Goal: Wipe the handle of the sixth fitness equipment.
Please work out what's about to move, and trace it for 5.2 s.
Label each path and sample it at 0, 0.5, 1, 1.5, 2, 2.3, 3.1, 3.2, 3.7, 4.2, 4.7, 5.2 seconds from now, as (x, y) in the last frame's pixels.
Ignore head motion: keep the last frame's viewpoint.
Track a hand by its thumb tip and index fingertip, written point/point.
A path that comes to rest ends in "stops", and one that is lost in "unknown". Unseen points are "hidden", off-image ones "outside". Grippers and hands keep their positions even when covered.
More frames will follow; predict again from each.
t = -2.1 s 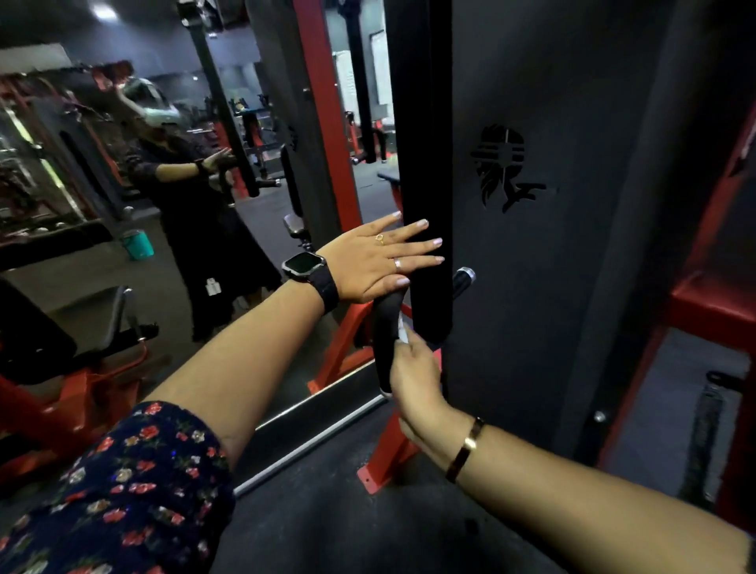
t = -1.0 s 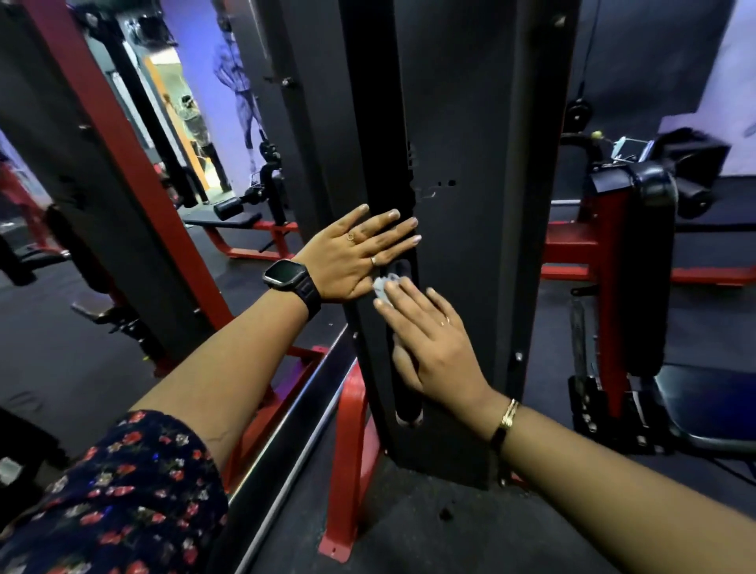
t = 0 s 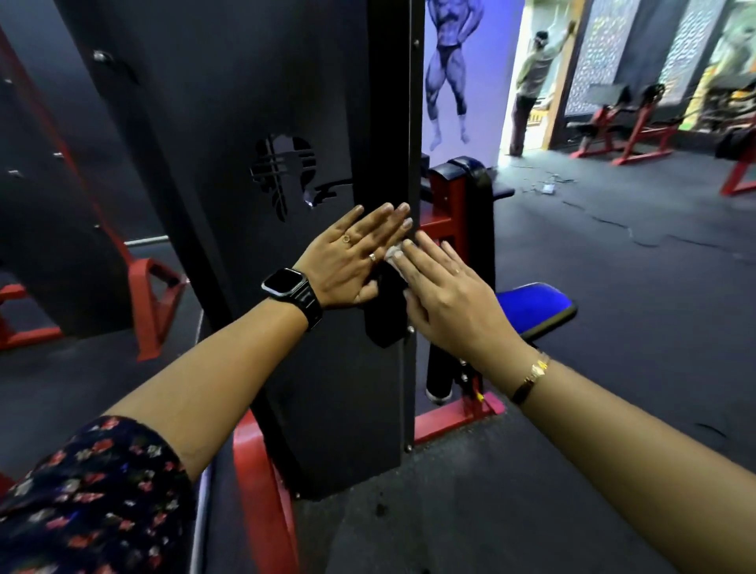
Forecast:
crumpled white wipe: (393, 253) (403, 268) (411, 278) (423, 286) (436, 307) (442, 305) (433, 296) (436, 305) (444, 317) (451, 326) (446, 327) (451, 314)
left hand: (387, 264)/(409, 212) (405, 281)/(391, 216) (420, 284)/(387, 222) (431, 277)/(401, 221) (426, 276)/(437, 230) (428, 268)/(449, 227) (419, 282)/(467, 243) (423, 283)/(469, 247) (429, 298)/(472, 254) (468, 281)/(492, 249) (469, 286)/(488, 254) (468, 289)/(482, 265)
right hand: (413, 282)/(401, 251) (424, 286)/(413, 261) (432, 290)/(421, 272) (444, 277)/(431, 267) (485, 314)/(449, 294) (469, 302)/(442, 289) (460, 292)/(448, 274) (462, 308)/(452, 289) (467, 330)/(454, 308) (467, 341)/(454, 321) (459, 350)/(448, 326) (458, 334)/(445, 307)

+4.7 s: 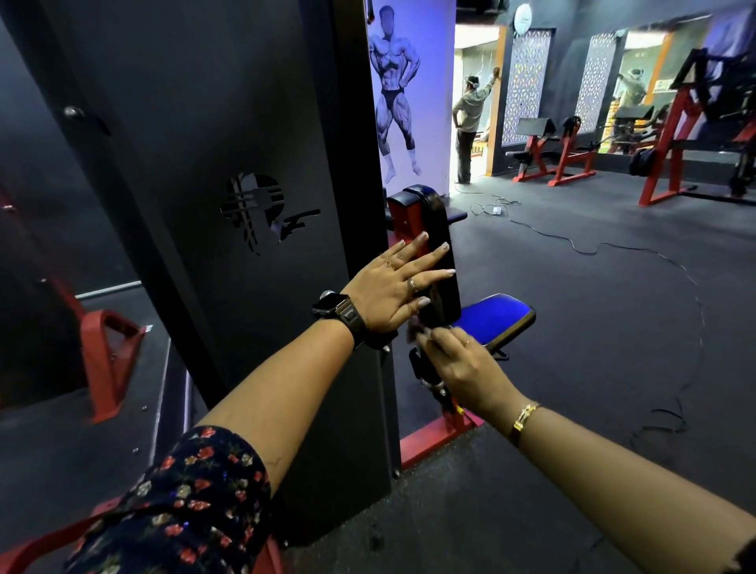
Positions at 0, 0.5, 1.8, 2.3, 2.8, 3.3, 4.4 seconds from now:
crumpled white wipe: (418, 331) (421, 319) hidden (439, 396) (436, 390) (425, 258) (410, 281)
left hand: (433, 291)/(446, 262) (433, 293)/(443, 273) (432, 296)/(438, 276) (431, 298)/(437, 275) (414, 312)/(437, 253) (388, 268)/(401, 222) (380, 271)/(400, 220)
right hand: (432, 351)/(419, 330) (429, 337)/(415, 314) (445, 357)/(432, 362) (433, 356)/(417, 366) (442, 382)/(428, 388) (442, 280)/(431, 238) (413, 301)/(419, 266)

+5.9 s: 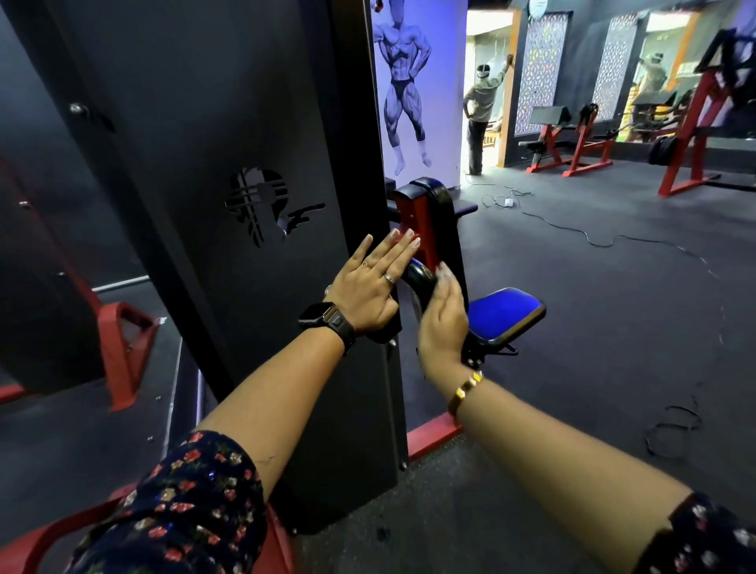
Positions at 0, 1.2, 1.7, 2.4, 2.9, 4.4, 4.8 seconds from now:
crumpled white wipe: (441, 271) (628, 326) outside outside (730, 215) (626, 168) (561, 162)
left hand: (388, 292)/(410, 240) (611, 295)/(610, 304) (741, 279)/(746, 279) (737, 227)/outside (700, 197)/(719, 209) (607, 162)/(618, 167) (545, 157)/(554, 162)
right hand: (440, 281)/(439, 265) (619, 308)/(614, 307) outside outside (752, 204)/(741, 212) (633, 163)/(633, 164) (566, 157)/(566, 158)

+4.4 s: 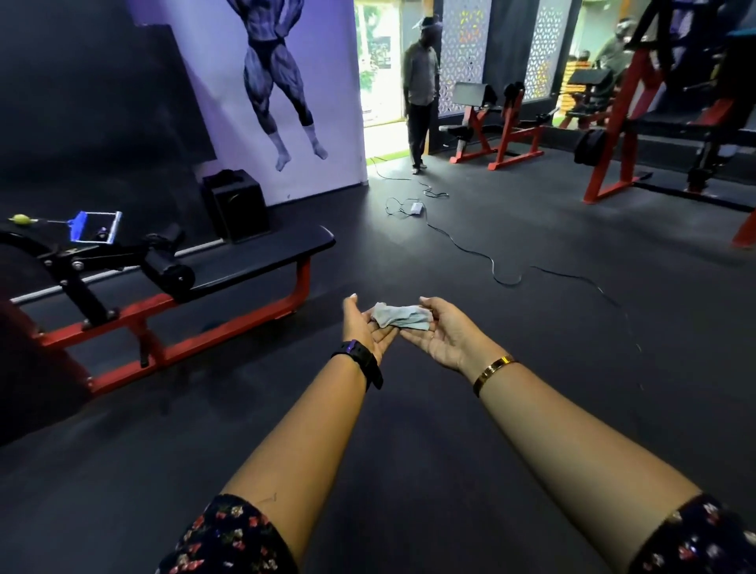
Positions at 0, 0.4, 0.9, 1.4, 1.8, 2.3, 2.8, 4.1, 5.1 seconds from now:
crumpled white wipe: (402, 316) (299, 261) (232, 237) (196, 209) (138, 226) (11, 270) outside outside hidden
left hand: (360, 293)/(390, 306) (265, 248)/(291, 255) (197, 232)/(221, 235) (163, 208)/(184, 208) (102, 228)/(125, 225) outside outside outside unknown
right hand: (417, 302)/(412, 311) (309, 250)/(303, 256) (241, 226)/(237, 230) (200, 199)/(198, 204) (140, 217)/(140, 221) (12, 256)/(10, 262) outside outside unknown

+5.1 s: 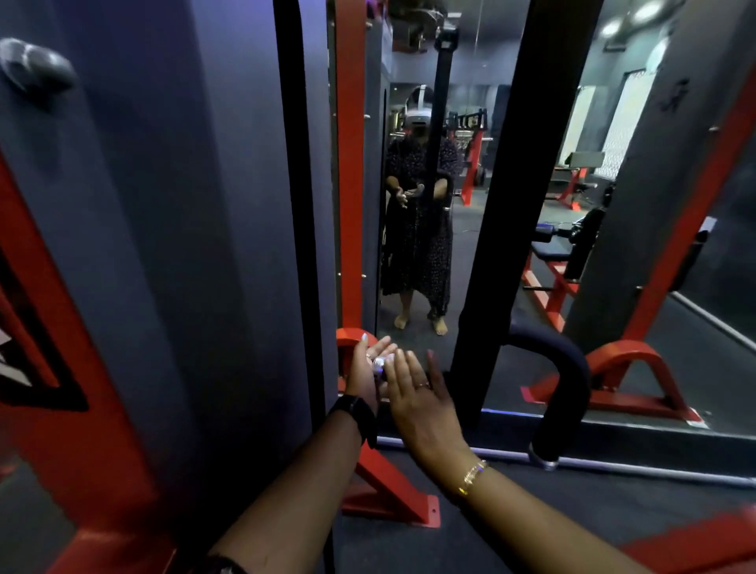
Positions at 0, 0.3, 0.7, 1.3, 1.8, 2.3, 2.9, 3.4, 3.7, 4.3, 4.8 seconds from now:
left hand: (370, 336)/(396, 342) (381, 343)/(400, 343) (378, 343)/(396, 341) (368, 337)/(395, 343) (326, 343)/(376, 347) (315, 344)/(378, 348) (324, 338)/(378, 346) (359, 330)/(397, 346) stops
right hand: (402, 398)/(402, 369) (387, 398)/(398, 367) (423, 379)/(432, 343) (406, 371)/(412, 369) (385, 336)/(390, 341) (364, 375)/(364, 372) (387, 382)/(395, 372) (420, 402)/(427, 373) (411, 399)/(408, 366) (432, 392)/(434, 364) (414, 384)/(414, 356)

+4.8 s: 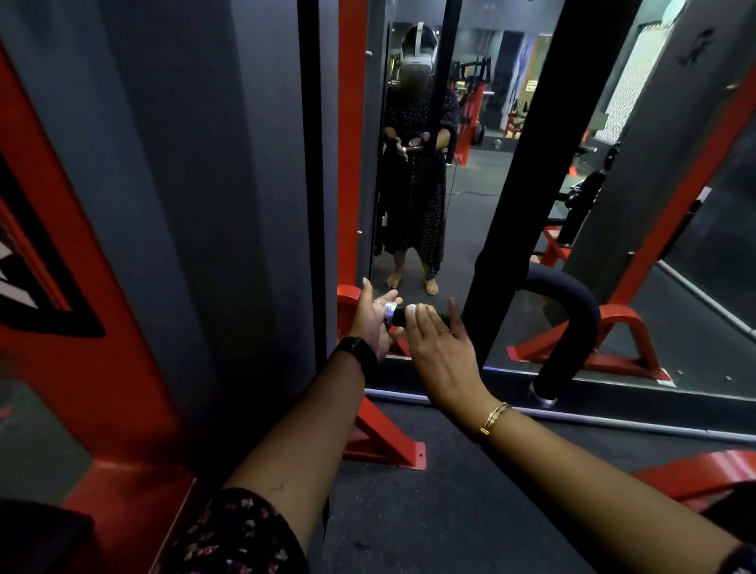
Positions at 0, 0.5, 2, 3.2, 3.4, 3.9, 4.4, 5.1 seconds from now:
left hand: (365, 280)/(398, 296) (342, 284)/(390, 300) (338, 279)/(382, 292) (342, 279)/(386, 291) (343, 279)/(390, 295) (348, 278)/(395, 290) (372, 273)/(408, 288) (382, 284)/(402, 290)
right hand: (422, 333)/(423, 306) (405, 347)/(388, 331) (390, 330)/(388, 307) (384, 314)/(378, 304) (385, 317)/(389, 309) (393, 313)/(389, 294) (393, 324)/(397, 308) (439, 336)/(437, 306)

